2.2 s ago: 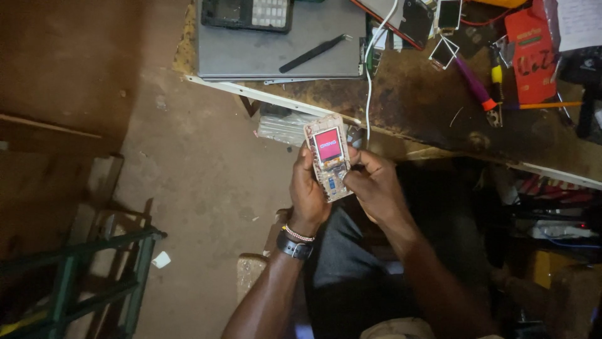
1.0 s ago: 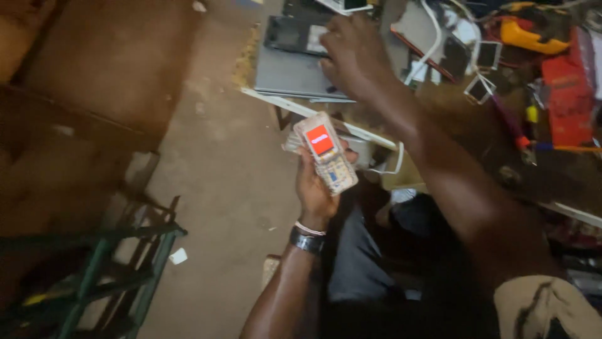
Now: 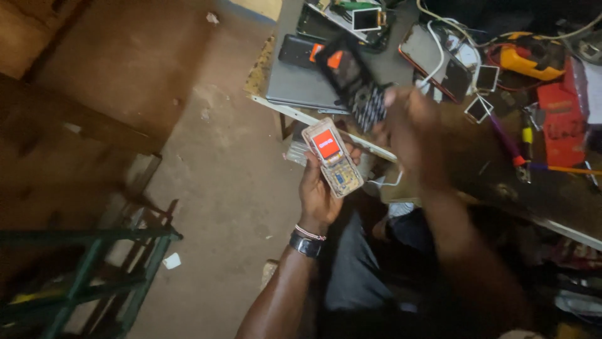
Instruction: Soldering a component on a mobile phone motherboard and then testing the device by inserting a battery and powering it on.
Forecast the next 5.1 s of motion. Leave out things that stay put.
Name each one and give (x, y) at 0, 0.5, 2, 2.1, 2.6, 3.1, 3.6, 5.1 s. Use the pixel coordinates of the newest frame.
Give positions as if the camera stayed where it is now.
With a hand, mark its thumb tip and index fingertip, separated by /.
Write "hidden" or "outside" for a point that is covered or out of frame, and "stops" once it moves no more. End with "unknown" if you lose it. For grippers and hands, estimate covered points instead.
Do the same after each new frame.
beige phone body with screen and circuit board: (332, 157) (340, 160) (354, 166) (353, 165) (359, 167) (371, 173) (377, 177) (381, 184)
black phone front cover with keypad: (353, 83) (341, 159) (353, 169) (352, 168) (356, 170) (368, 176) (374, 180) (378, 187)
left hand: (308, 155)/(336, 143) (318, 155)/(341, 139) (358, 166)/(353, 150) (358, 167)/(353, 152) (362, 168)/(360, 156) (378, 177)/(375, 170) (383, 179)/(381, 169) (372, 180)/(389, 166)
right hand: (392, 97)/(386, 101) (372, 172)/(368, 167) (375, 180)/(377, 172) (380, 180)/(381, 172) (380, 183)/(379, 175) (402, 159)/(393, 148) (396, 145)/(383, 139) (403, 161)/(387, 154)

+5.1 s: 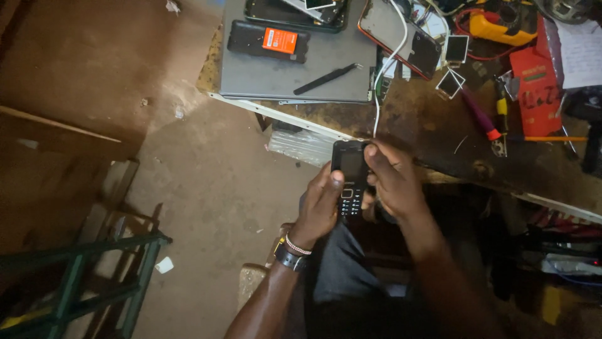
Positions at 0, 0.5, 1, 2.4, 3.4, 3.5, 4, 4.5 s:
beige phone body with screen and circuit board: (349, 177) (317, 166) (320, 166) (316, 164) (329, 160) (329, 161) (333, 163) (351, 178)
black phone front cover with keypad: (350, 178) (318, 165) (320, 165) (321, 164) hidden hidden hidden hidden
black battery with green stripe: hidden hidden hidden hidden hidden (322, 176) (325, 179) (338, 193)
left hand: (336, 175)/(355, 157) (321, 160)/(324, 156) (298, 156)/(336, 152) (298, 162)/(317, 149) (327, 165)/(331, 152) (336, 169)/(330, 155) (343, 172)/(332, 157) (368, 193)/(345, 166)
right hand: (370, 150)/(355, 143) (343, 191)/(342, 185) (341, 189)/(339, 186) (334, 196)/(326, 176) (339, 157)/(335, 141) (346, 153)/(340, 141) (353, 158)/(351, 147) (374, 165)/(351, 144)

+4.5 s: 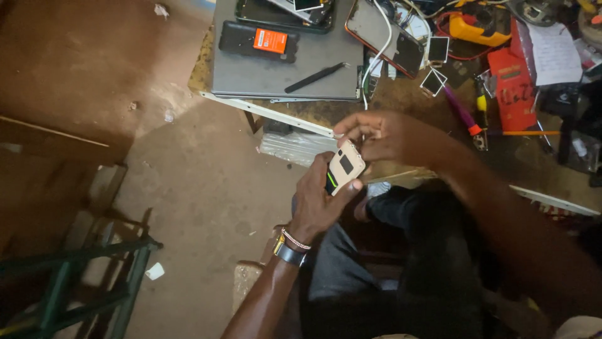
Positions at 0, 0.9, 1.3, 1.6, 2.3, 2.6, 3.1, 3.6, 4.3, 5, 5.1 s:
beige phone body with screen and circuit board: (343, 169) (295, 164) (301, 160) (304, 159) (313, 163) (314, 160) (316, 163) (317, 161) (324, 167) stops
black phone front cover with keypad: hidden (300, 156) (313, 153) (362, 129) (395, 113) hidden hidden hidden (407, 107) stops
left hand: (360, 182)/(337, 158) (278, 155)/(318, 140) (279, 154)/(320, 140) (278, 151)/(319, 137) (285, 153)/(321, 141) (286, 154)/(322, 146) (289, 153)/(319, 142) (302, 152)/(316, 145) (330, 175)/(318, 147) stops
right hand: (365, 155)/(342, 136) (310, 192)/(315, 164) (322, 180)/(320, 160) (384, 157)/(390, 142) (398, 106)/(408, 96) (388, 110)/(389, 107) (398, 108)/(396, 110) (383, 111)/(385, 111) (349, 180)/(351, 170) (349, 177)/(344, 167) (348, 175)/(342, 166)

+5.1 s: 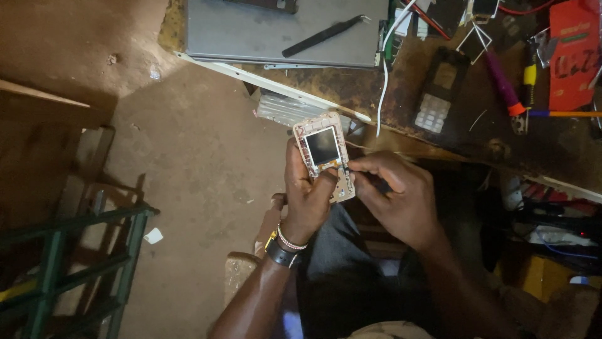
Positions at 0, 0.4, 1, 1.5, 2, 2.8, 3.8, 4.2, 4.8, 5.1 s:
beige phone body with screen and circuit board: (325, 157) (325, 158) (325, 157) (326, 159) (324, 159) (325, 162) (318, 152) (316, 151) (305, 142) (312, 147)
black phone front cover with keypad: (441, 91) (441, 91) (441, 91) (441, 91) (441, 91) (441, 91) (465, 108) (339, 149) (313, 147) (323, 154)
left hand: (330, 170)/(320, 137) (330, 168)/(320, 140) (328, 168)/(319, 144) (331, 171)/(319, 147) (332, 168)/(318, 136) (331, 174)/(320, 139) (283, 142)/(329, 125) (285, 143)/(319, 121) (297, 149)/(304, 120) (303, 156)/(317, 123)
right hand: (357, 173)/(350, 162) (358, 173)/(351, 165) (358, 170)/(351, 162) (357, 171)/(353, 164) (354, 175)/(351, 174) (353, 175)/(353, 174) (452, 126)/(472, 117) (357, 176)/(362, 144) (322, 188)/(321, 150) (328, 192)/(329, 157)

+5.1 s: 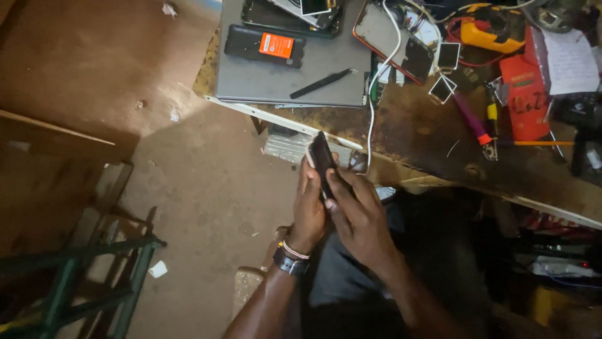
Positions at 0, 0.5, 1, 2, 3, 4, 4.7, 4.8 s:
beige phone body with screen and circuit board: (315, 164) (343, 232) outside outside outside outside outside outside
black phone front cover with keypad: (324, 165) (358, 249) outside outside outside hidden hidden hidden
left hand: (308, 171)/(319, 147) (360, 253)/(365, 215) outside outside outside outside outside outside
right hand: (329, 201)/(329, 171) (360, 223)/(355, 200) outside outside outside outside outside outside

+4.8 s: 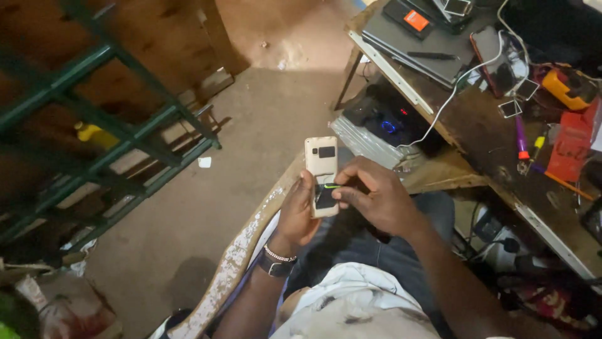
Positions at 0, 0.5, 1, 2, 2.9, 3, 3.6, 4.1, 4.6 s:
beige phone body with screen and circuit board: (322, 175) (319, 165) (327, 167) (379, 180) (340, 151) (336, 150) (286, 170) (288, 178) (338, 176)
black battery with green stripe: (326, 196) (319, 185) (330, 191) hidden hidden hidden hidden hidden hidden
orange battery: (416, 21) (416, 21) (416, 21) (416, 21) (416, 21) (416, 21) (413, 24) (433, 3) (421, 84)
left hand: (305, 166)/(333, 160) (302, 151)/(329, 160) (324, 170)/(334, 170) (399, 173)/(389, 162) (332, 135)/(349, 133) (327, 137)/(344, 134) (275, 159)/(290, 152) (278, 170)/(293, 162) (314, 162)/(352, 156)
right hand: (331, 198)/(338, 181) (319, 186)/(314, 166) (331, 187)/(330, 173) (396, 198)/(389, 186) (470, 72)/(470, 71) (436, 40)/(439, 50) (416, 32)/(427, 30) (438, 12)/(443, 10) (433, 83)/(421, 78)

